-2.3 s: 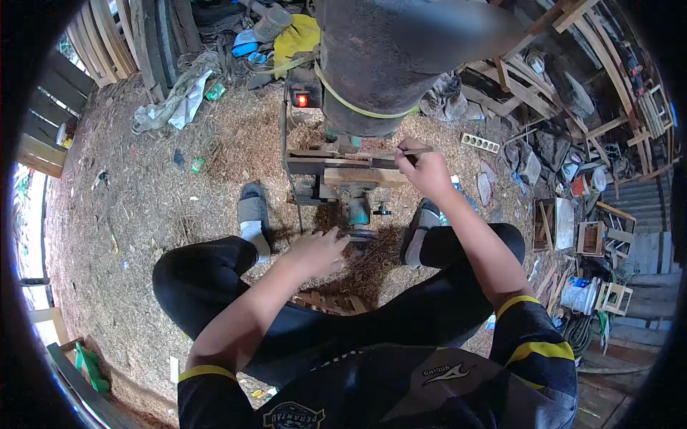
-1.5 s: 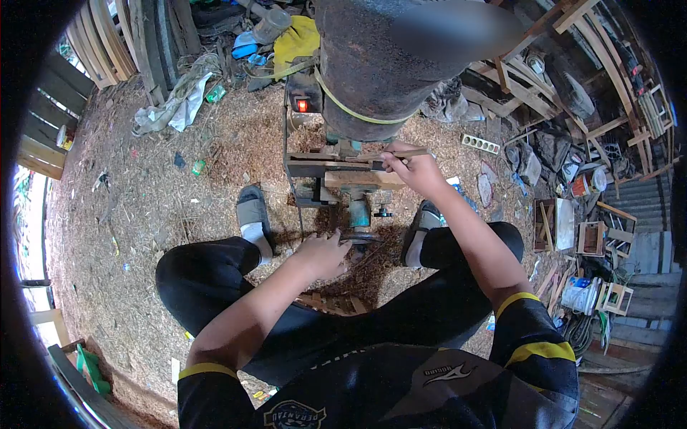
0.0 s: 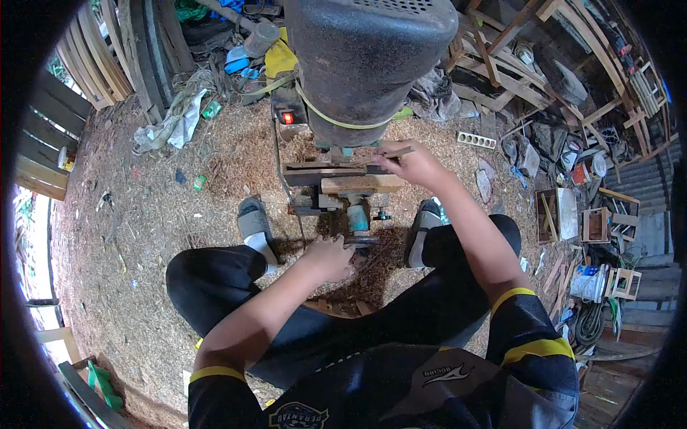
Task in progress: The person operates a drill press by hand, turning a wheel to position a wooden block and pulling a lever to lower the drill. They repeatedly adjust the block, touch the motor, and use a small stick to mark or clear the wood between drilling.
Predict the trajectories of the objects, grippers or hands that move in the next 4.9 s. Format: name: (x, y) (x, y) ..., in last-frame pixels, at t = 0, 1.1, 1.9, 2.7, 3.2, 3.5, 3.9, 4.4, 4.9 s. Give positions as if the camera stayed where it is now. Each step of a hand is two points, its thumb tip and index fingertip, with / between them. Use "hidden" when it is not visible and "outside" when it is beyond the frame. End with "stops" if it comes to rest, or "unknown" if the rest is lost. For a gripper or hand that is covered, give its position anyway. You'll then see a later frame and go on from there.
thin wooden stick: (389, 156) (388, 151) (388, 152) (390, 153) (374, 163) (390, 151) (385, 148) (395, 146) (385, 150)

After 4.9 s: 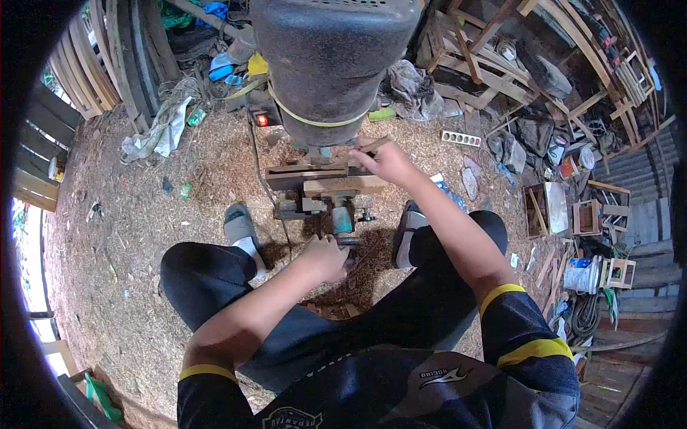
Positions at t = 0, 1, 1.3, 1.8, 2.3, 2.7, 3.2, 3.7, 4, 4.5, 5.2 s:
thin wooden stick: (364, 150) (339, 200) (336, 200) (373, 198) (376, 207) (352, 200) (349, 192) (396, 228) hidden hidden hidden
left hand: (341, 274)/(344, 250) (344, 281)/(349, 255) (342, 281)/(344, 256) (345, 280)/(348, 257) (347, 277)/(350, 262) (346, 277)/(348, 261) (336, 280)/(339, 265) (334, 238)/(333, 217) (326, 250)/(322, 223) (312, 236)/(305, 215) (322, 234)/(317, 219)
right hand: (353, 155)/(357, 156) (347, 230)/(339, 204) (345, 232)/(337, 206) (379, 227)/(375, 206) (377, 227)/(370, 208) (368, 231)/(357, 210) (368, 220)/(350, 198) (392, 251)/(390, 235) (346, 260)/(351, 248) (340, 253)/(343, 248) (339, 251)/(336, 253)

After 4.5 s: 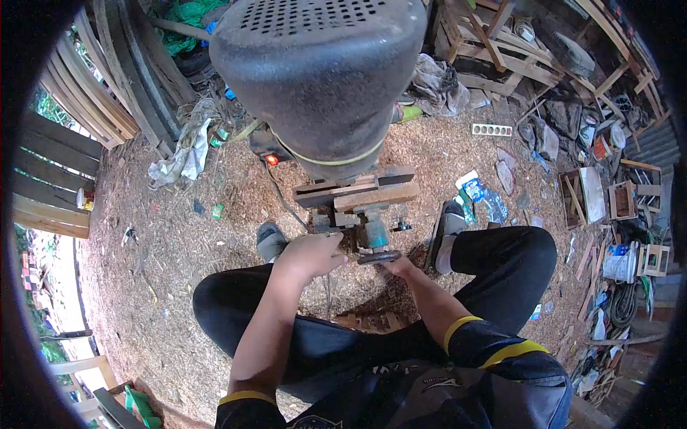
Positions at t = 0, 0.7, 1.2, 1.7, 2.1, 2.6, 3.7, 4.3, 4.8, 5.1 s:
teal drill lever with black grip: hidden hidden hidden hidden hidden hidden outside outside outside (430, 30)
left hand: (344, 258)/(337, 236) (355, 256)/(349, 239) (356, 260)/(354, 242) (356, 268)/(354, 246) (356, 277)/(349, 260) (357, 288)/(350, 267) (375, 268)/(385, 234) (349, 273)/(360, 263) (339, 246)/(352, 222) (337, 223)/(333, 176)
right hand: (378, 261)/(381, 255) (377, 261)/(374, 262) (381, 264)/(392, 266) (380, 260)/(388, 259) (389, 263)/(392, 257) (395, 263)/(396, 262) outside outside unknown

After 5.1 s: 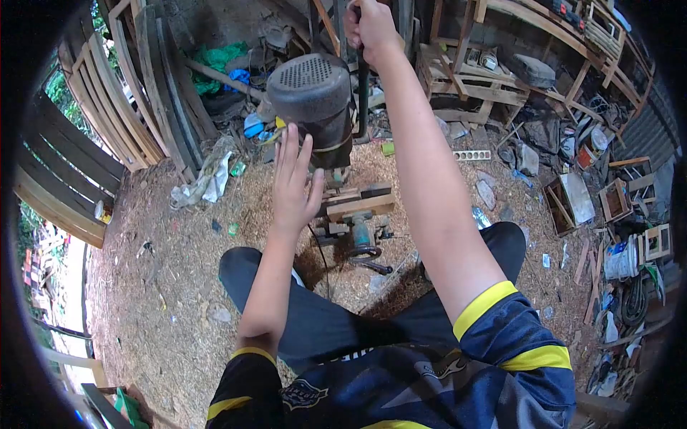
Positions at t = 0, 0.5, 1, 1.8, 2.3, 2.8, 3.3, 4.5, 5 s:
teal drill lever with black grip: (363, 73) (360, 82) (376, 160) (367, 163) (364, 169) (356, 171) (370, 203) (374, 207) (378, 199)
left hand: (316, 169)/(311, 134) (314, 167)/(311, 131) (319, 173)/(311, 137) (291, 185)/(294, 164) (263, 180)/(267, 164) (251, 179)/(258, 170) (280, 241)/(281, 223) (338, 253)/(337, 236) (345, 275)/(339, 262)
right hand: outside/(354, 19) (358, 7)/(354, 29) (391, 182)/(391, 194) (381, 177)/(379, 176) (367, 186)/(383, 179) (356, 192)/(381, 201) (376, 218)/(382, 236) (372, 242)/(380, 245) (380, 213)/(375, 189)

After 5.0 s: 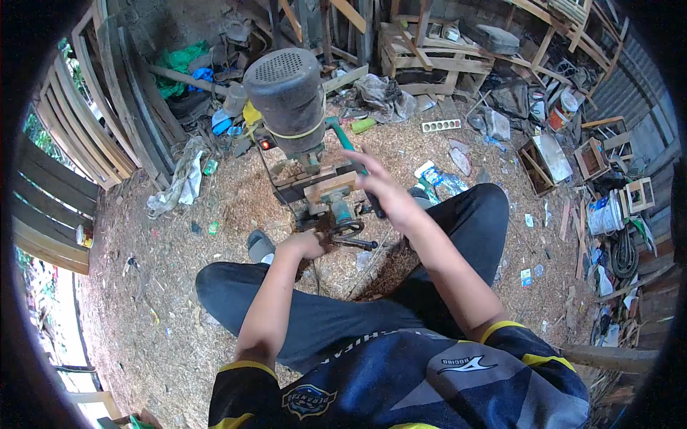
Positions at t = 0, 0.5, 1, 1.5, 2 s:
teal drill lever with black grip: (355, 161) (327, 37) (312, 28) stops
left hand: (332, 251)/(323, 240) (333, 250)/(325, 233) (325, 251)/(318, 225) (333, 247)/(331, 222) (338, 244)/(333, 220)
right hand: (359, 175)/(350, 154) (337, 23)/(329, 19) (367, 217)/(370, 216) (357, 246)/(365, 242) (359, 248)/(365, 245)

